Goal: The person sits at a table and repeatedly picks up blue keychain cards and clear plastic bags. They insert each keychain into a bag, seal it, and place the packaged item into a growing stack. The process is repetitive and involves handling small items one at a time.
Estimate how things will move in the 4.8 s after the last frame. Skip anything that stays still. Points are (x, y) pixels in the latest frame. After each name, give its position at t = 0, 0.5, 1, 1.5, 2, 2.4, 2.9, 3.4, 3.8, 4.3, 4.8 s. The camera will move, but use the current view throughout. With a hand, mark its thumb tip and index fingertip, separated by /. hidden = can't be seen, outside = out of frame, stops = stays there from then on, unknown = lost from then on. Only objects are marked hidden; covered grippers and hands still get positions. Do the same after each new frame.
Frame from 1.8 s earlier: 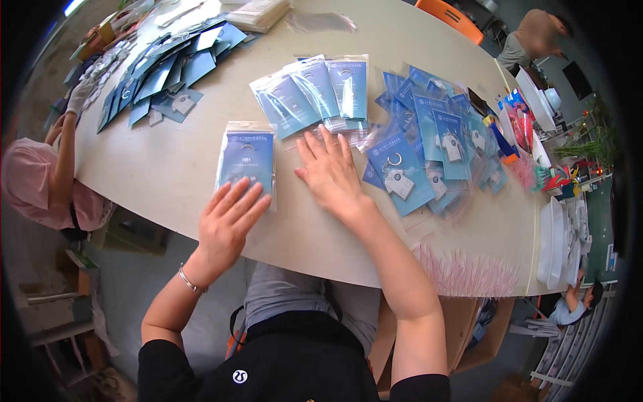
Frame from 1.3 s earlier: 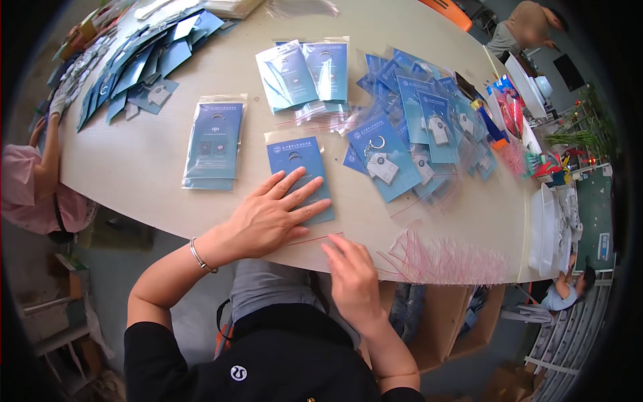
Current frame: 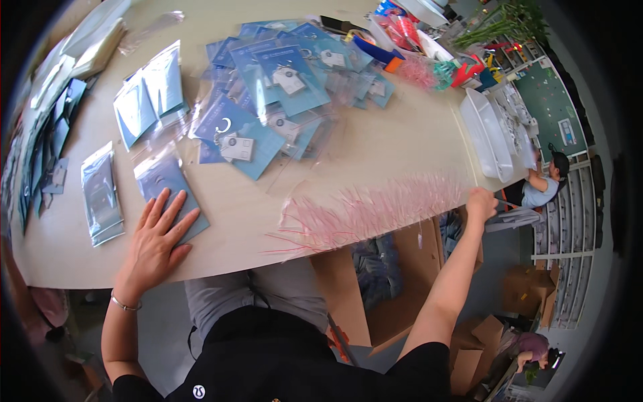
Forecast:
blue card in clear bag: (170, 196) (186, 222) (187, 229) (188, 230) (190, 226) (181, 241) (93, 192) stops
blue card in clear bag: (135, 111) (135, 111) (135, 111) (135, 111) (135, 111) (135, 111) (143, 180) (164, 199) (158, 200) (174, 211) (182, 233)
left hand: (185, 248)/(195, 211) (204, 276)/(212, 239) (194, 290)/(186, 274) (189, 277)/(181, 277) (199, 281)/(198, 261) (210, 292)/(220, 273) (147, 235)/(141, 196) (191, 240)/(193, 202) (181, 243)/(185, 205) (195, 258)/(201, 220) (204, 292)/(196, 257)
right hand: (473, 191)/(472, 191) (244, 273)/(223, 257) (240, 273)/(234, 263) (235, 263)/(243, 261) (238, 260)/(246, 254) (180, 197)/(171, 171) (192, 261)/(179, 223) (218, 240)/(217, 235) (372, 215)/(375, 215) (449, 189)/(454, 181) (238, 273)/(231, 265)

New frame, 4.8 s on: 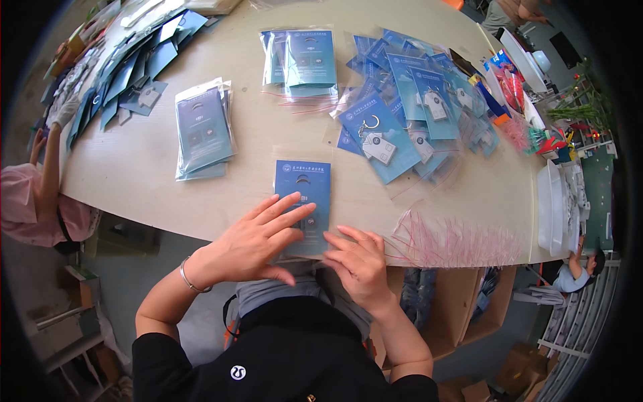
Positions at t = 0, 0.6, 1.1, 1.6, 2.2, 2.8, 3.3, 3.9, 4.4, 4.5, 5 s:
blue card in clear bag: (301, 206) (304, 206) (303, 203) (255, 137) (237, 133) stops
blue card in clear bag: (309, 57) (309, 57) (309, 57) (314, 54) (311, 179) (314, 176) (312, 175) (317, 207) stops
left hand: (291, 270)/(298, 234) (276, 250)/(267, 249) (285, 257)/(301, 239) (290, 220)/(281, 165) (323, 222)/(337, 185) (314, 224)/(334, 186) (307, 224)/(330, 185) (321, 258)/(329, 213) (280, 262)/(280, 251) (283, 258)/(279, 250) (285, 249)/(279, 247)
right hand: (330, 262)/(330, 253) (330, 251)/(339, 251) (331, 246)/(342, 249) (298, 106)/(313, 72) (347, 251)/(349, 233) (356, 286)/(365, 284) (517, 264)/(516, 265) (342, 263)/(337, 248) (338, 261)/(345, 258) (337, 258)/(347, 257) (339, 251)/(349, 255)

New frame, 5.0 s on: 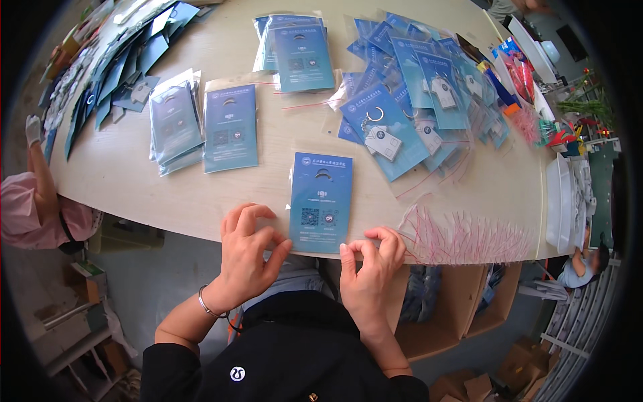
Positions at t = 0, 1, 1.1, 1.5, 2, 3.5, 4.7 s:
blue card in clear bag: (320, 202) (292, 216) (250, 181) (225, 111) stops
blue card in clear bag: (303, 58) (303, 58) (308, 56) (306, 154) (315, 164) (322, 206) (320, 202)
left hand: (285, 245)/(278, 244) (286, 267)/(307, 258) (253, 239)/(273, 229) (298, 200)/(320, 164) (310, 213)/(338, 180) (309, 272)/(318, 226) (281, 245)/(275, 243)
right hand: (342, 247)/(352, 251) (312, 147)/(319, 111) (297, 151)/(309, 112) (307, 270)/(316, 235) (342, 234)/(349, 230) (343, 259)/(340, 238) (339, 250)/(347, 255)

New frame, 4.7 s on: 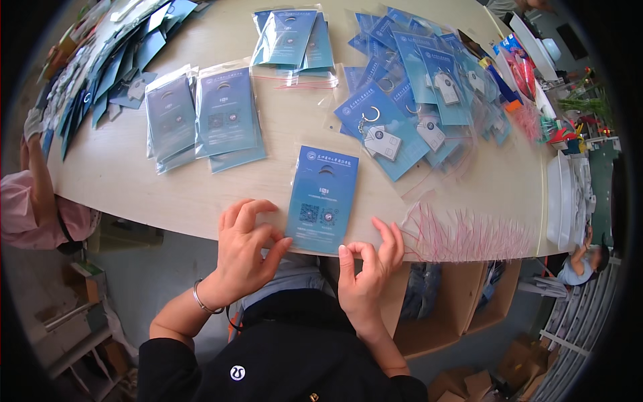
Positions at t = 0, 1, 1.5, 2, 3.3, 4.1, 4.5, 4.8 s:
blue card in clear bag: (321, 199) (285, 213) (232, 176) (213, 93) (206, 92) stops
blue card in clear bag: (284, 37) (284, 37) (305, 39) (306, 57) (307, 171) (314, 185) (313, 202) (313, 200)
left hand: (282, 243)/(275, 241) (280, 268)/(301, 258) (210, 233)/(220, 227) (220, 138)/(239, 112) (309, 222)/(334, 179) (310, 237)/(341, 190) (308, 262)/(328, 213) (282, 259)/(283, 240)
right hand: (341, 248)/(349, 252) (319, 128)/(323, 98) (287, 115)/(302, 79) (278, 174)/(291, 120) (430, 264)/(436, 262) (496, 247)/(507, 238) (341, 255)/(341, 248) (340, 249)/(348, 245)

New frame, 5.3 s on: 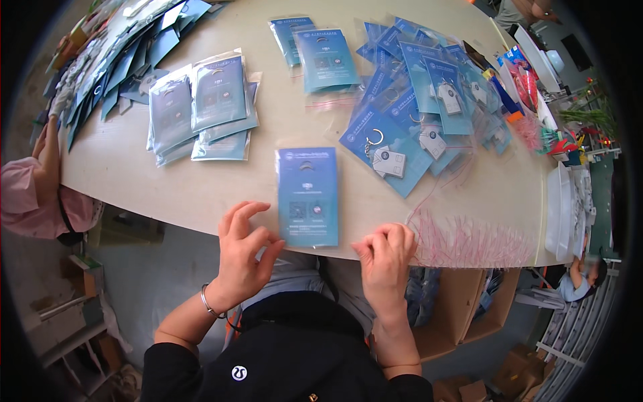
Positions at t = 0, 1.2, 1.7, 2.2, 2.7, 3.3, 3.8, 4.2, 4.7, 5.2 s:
blue card in clear bag: (307, 196) (302, 194) (308, 195) (310, 196) (309, 196) (303, 210) (213, 87) stops
blue card in clear bag: (327, 59) (327, 59) (327, 59) (327, 59) (327, 59) (327, 59) (310, 112) (309, 164) (298, 172) (301, 173)
left hand: (279, 247)/(276, 244) (271, 245)/(269, 242) (272, 243)/(268, 242) (275, 244)/(269, 241) (275, 244)/(268, 239) (299, 264)/(319, 250) (240, 143)/(260, 106) (315, 214)/(338, 174) (300, 220)/(323, 178) (290, 217)/(312, 174)
right hand: (349, 248)/(363, 245) (334, 257)/(334, 246) (332, 248)/(343, 245) (334, 244)/(347, 243) (333, 245)/(348, 242) (343, 170)/(353, 146) (275, 212)/(297, 161) (361, 218)/(359, 200) (337, 235)/(343, 230) (534, 261)/(533, 263)

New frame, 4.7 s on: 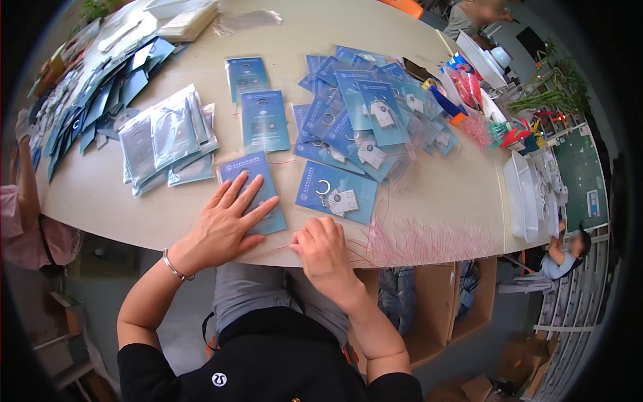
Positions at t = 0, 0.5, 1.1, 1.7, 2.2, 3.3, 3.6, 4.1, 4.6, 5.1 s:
blue card in clear bag: (252, 195) (248, 194) (245, 203) (261, 215) (264, 218) (259, 216) (191, 183) (199, 114) stops
blue card in clear bag: (264, 121) (264, 121) (264, 121) (264, 121) (264, 121) (264, 121) (261, 130) (253, 184) stops
left hand: (260, 238)/(275, 199) (251, 237)/(266, 196) (252, 251)/(269, 211) (249, 274)/(257, 245) (239, 268)/(231, 260) (254, 271)/(271, 252) (194, 245)/(204, 235) (262, 225)/(275, 190) (258, 231)/(275, 195) (252, 226)/(268, 193)
right hand: (293, 248)/(298, 243) (501, 247)/(501, 249) (493, 235)/(499, 229) (291, 267)/(290, 258) (289, 263)/(294, 257) (282, 227)/(288, 212) (245, 202)/(260, 164) (274, 257)/(271, 239) (279, 249)/(283, 249) (489, 256)/(489, 257)

